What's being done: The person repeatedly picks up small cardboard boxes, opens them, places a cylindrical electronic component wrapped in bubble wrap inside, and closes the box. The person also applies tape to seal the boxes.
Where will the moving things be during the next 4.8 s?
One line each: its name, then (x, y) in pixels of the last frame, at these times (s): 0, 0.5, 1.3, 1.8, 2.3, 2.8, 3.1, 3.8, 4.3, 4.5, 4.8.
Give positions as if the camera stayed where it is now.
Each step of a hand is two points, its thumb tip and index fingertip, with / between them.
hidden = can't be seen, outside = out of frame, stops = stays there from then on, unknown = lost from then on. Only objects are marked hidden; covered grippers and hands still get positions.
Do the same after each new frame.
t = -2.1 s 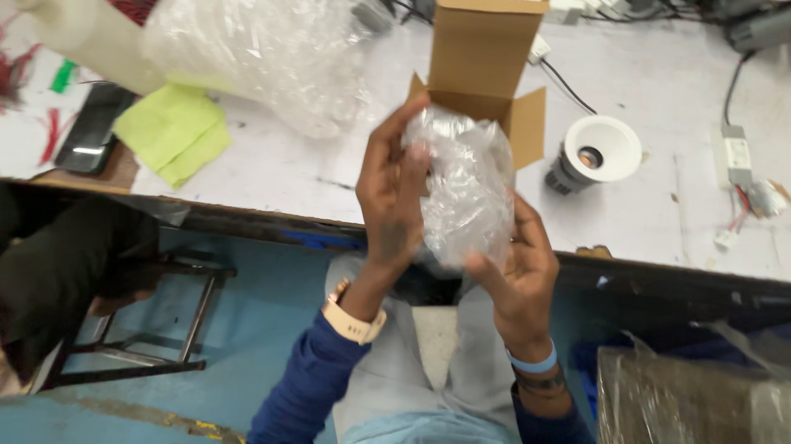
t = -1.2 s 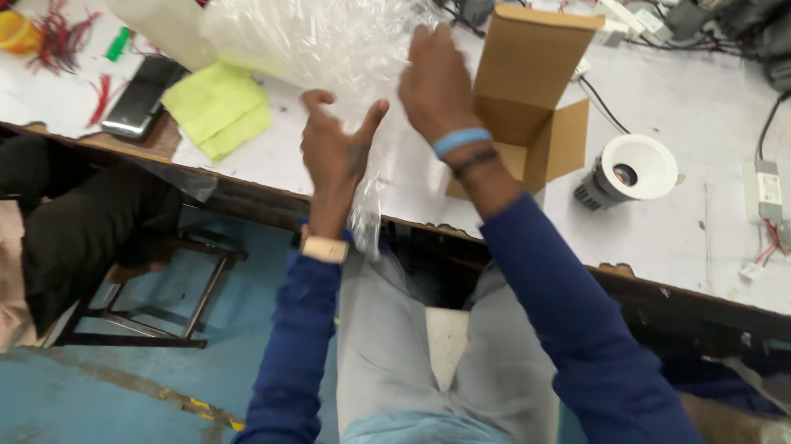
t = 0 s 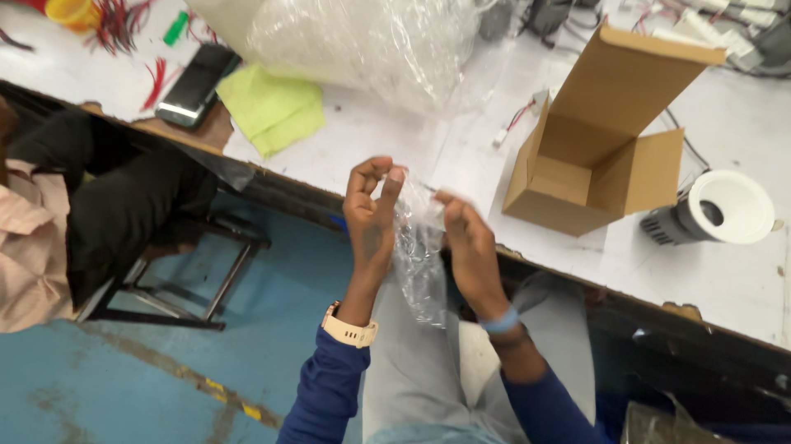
clear plastic bag: (420, 253) (587, 264) (657, 370) (752, 307) (689, 223) (700, 229) outside (578, 175) (559, 181) (541, 186) (535, 190)
small brown cardboard box: (571, 173) (571, 173) (571, 173) (571, 173) (571, 173) (571, 173) (571, 173) (562, 201) (562, 198) (564, 199) (569, 202)
gray spotlight with white rim: (714, 210) (714, 210) (714, 210) (714, 210) (714, 210) (696, 220) outside (570, 164) (554, 178) (539, 187) (535, 191)
LED driver with wires: (672, 103) (672, 103) (672, 103) (672, 103) (672, 103) (670, 92) (676, 119) hidden hidden hidden (646, 149)
left hand: (401, 171)/(395, 163) (487, 255)/(509, 240) (628, 349)/(627, 334) (678, 260)/(664, 254) (627, 200)/(613, 183) (630, 259)/(644, 243) (551, 237)/(550, 229) (506, 157)/(518, 174) (514, 155)/(523, 169) (515, 156)/(521, 168) (517, 159)/(517, 159)
right hand: (445, 212)/(440, 194) (615, 320)/(612, 293) (719, 367)/(663, 340) outside (720, 215)/(719, 208) (646, 231)/(681, 207) outside (585, 201)/(573, 120) (585, 202)/(570, 161) (567, 208)/(553, 179) (560, 206)/(547, 191)

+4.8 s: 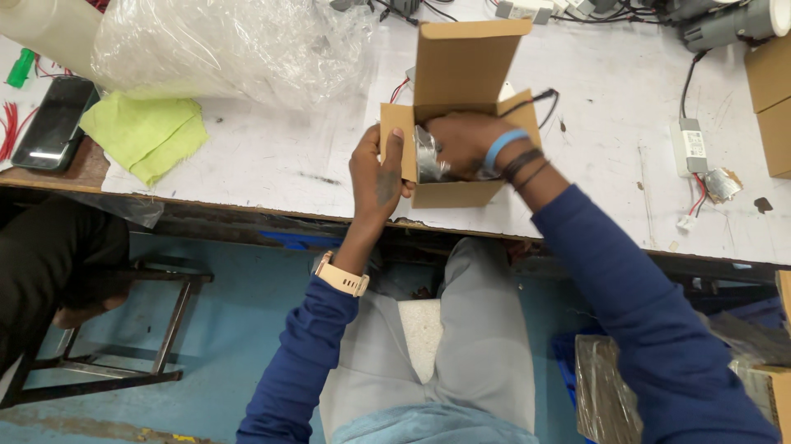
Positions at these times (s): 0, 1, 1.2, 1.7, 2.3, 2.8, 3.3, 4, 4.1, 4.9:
clear plastic bag: (428, 153) (466, 168) (466, 168) (481, 181) hidden hidden (456, 189) stops
small brown cardboard box: (455, 158) (474, 169) (462, 174) (463, 171) (469, 172) (462, 176) (466, 177) (461, 184) stops
gray spotlight with white rim: (429, 154) (464, 174) (464, 174) (475, 181) hidden hidden (448, 191) (448, 191) (448, 191) hidden
LED driver with wires: (507, 92) (507, 92) (552, 113) (536, 111) (438, 141) (432, 125) hidden hidden hidden hidden
left hand: (398, 126)/(401, 126) (421, 159)/(432, 126) (422, 162)/(437, 139) (481, 203)/(461, 173) (484, 208)/(457, 182) (485, 205)/(463, 188) (435, 149)/(446, 142) (425, 146)/(435, 106) (394, 139)/(408, 113) (453, 168)/(401, 95)
right hand: (456, 164)/(444, 153) (531, 118)/(538, 121) (561, 100)/(554, 105) (563, 100)/(559, 83) (464, 165)/(471, 168) (436, 152)/(431, 150) (480, 152)/(472, 148) (452, 154)/(448, 154) (452, 161)/(441, 158) (482, 217)/(488, 175)

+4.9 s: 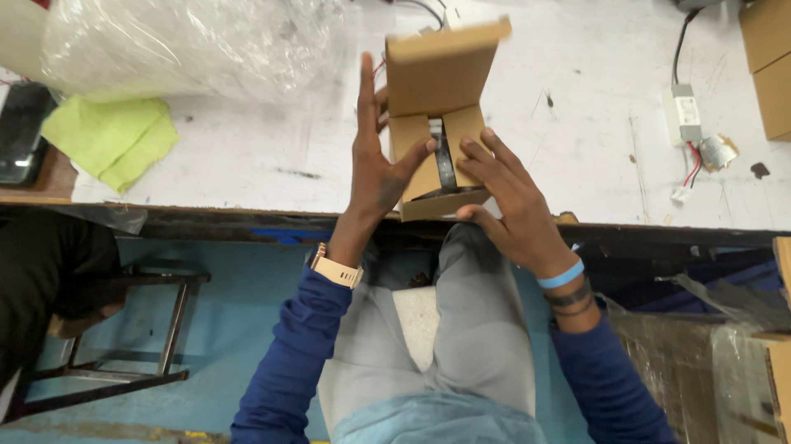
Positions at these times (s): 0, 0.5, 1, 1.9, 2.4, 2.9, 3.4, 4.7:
small brown cardboard box: (441, 160) (445, 137) (446, 139) outside hidden hidden hidden hidden
left hand: (438, 142)/(377, 64) (432, 183)/(424, 165) (432, 183)/(429, 171) (447, 143)/(460, 152) (429, 155)/(433, 162) (427, 159)/(426, 163) (418, 158)/(418, 162) (598, 218)/(587, 117)
right hand: (470, 193)/(475, 148) (488, 165)/(495, 148) (508, 201)/(483, 161) outside unknown

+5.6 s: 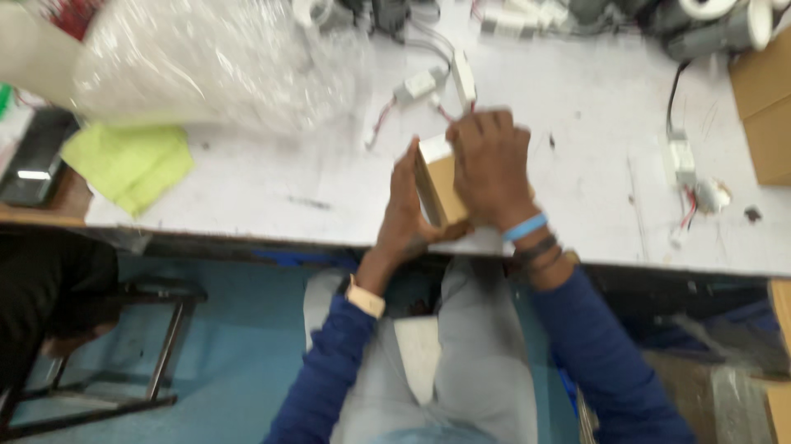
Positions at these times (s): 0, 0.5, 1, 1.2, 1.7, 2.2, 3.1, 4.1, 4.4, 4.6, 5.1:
small brown cardboard box: (455, 183) (461, 179) (462, 181) (461, 180) (461, 182) (463, 182) (464, 182) (464, 181) (465, 182) (463, 178) (473, 182)
right hand: (461, 151)/(451, 140) (465, 151)/(455, 137) (465, 152)/(455, 148) (472, 150)/(461, 128) (467, 150)/(458, 136) (472, 149)/(460, 139) (472, 149)/(463, 134) (471, 149)/(463, 144) (478, 149)/(463, 134) (474, 148)/(465, 143) (456, 132)/(461, 125)

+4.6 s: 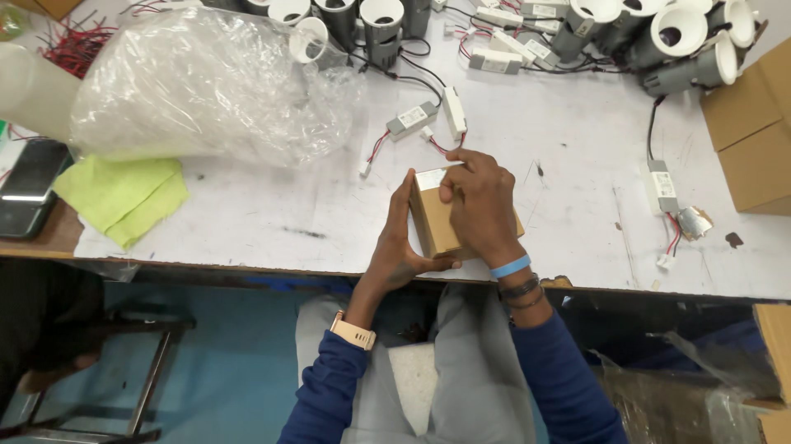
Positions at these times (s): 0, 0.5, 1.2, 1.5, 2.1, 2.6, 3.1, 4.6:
small brown cardboard box: (451, 212) (461, 216) (459, 220) (460, 218) (464, 216) (467, 216) (468, 228) (458, 222)
white sticker label: (430, 179) (428, 180) (429, 181) (429, 179) (435, 180) (540, 153) (707, 232) hidden
left hand: (462, 269)/(408, 168) (460, 268)/(408, 170) (460, 271)/(414, 171) (460, 269)/(414, 170) (461, 269)/(417, 171) (456, 269)/(409, 174) (461, 286)/(422, 181) (456, 278)/(418, 177)
right hand: (461, 184)/(451, 179) (442, 169)/(447, 162) (438, 178)/(440, 169) (440, 175)/(440, 170) (450, 175)/(447, 174) (551, 148)/(545, 149) (710, 225)/(735, 226) (476, 189)/(463, 180)

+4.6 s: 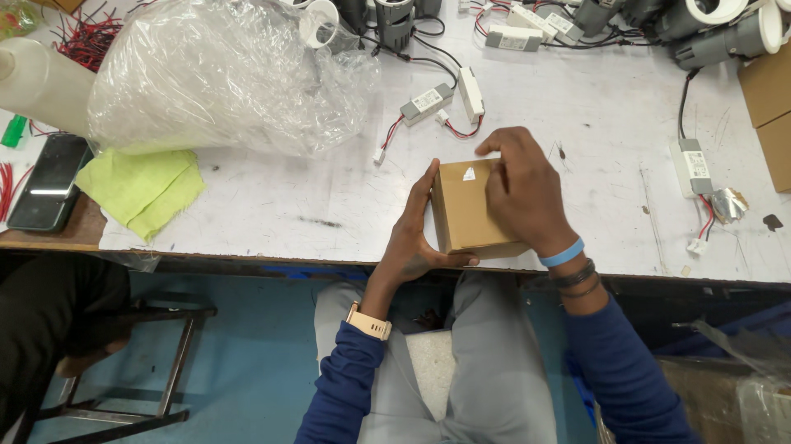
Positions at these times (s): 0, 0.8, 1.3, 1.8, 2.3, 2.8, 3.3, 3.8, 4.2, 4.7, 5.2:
small brown cardboard box: (480, 207) (482, 210) (480, 210) (487, 213) (488, 214) (482, 217) (475, 214) (480, 216) (468, 233) (422, 211) (449, 207)
LED driver with wires: (695, 166) (695, 166) (695, 166) (695, 166) (680, 164) (633, 179) (538, 199) (538, 199) (538, 199) (571, 187) (604, 161)
gray spotlight with white rim: (729, 39) (729, 39) (729, 39) (729, 39) (729, 39) (745, 60) (640, 129) (592, 118) (519, 153) stops
left hand: (478, 265)/(436, 160) (480, 266)/(433, 160) (478, 273)/(436, 168) (482, 275)/(440, 167) (480, 275)/(435, 167) (478, 276)/(434, 166) (470, 274)/(422, 168) (472, 271)/(432, 167) (452, 287)/(410, 178) (422, 273)/(365, 169) (389, 142)/(370, 105)
right hand: (498, 172)/(484, 163) (485, 166)/(488, 161) (771, 182)/(776, 190) (729, 209)/(739, 221) (655, 170)/(682, 171) (595, 185)/(628, 177) (587, 146)/(654, 127) (568, 107)/(613, 86) (502, 132)/(531, 141) (562, 198)/(568, 175) (599, 191)/(602, 187)

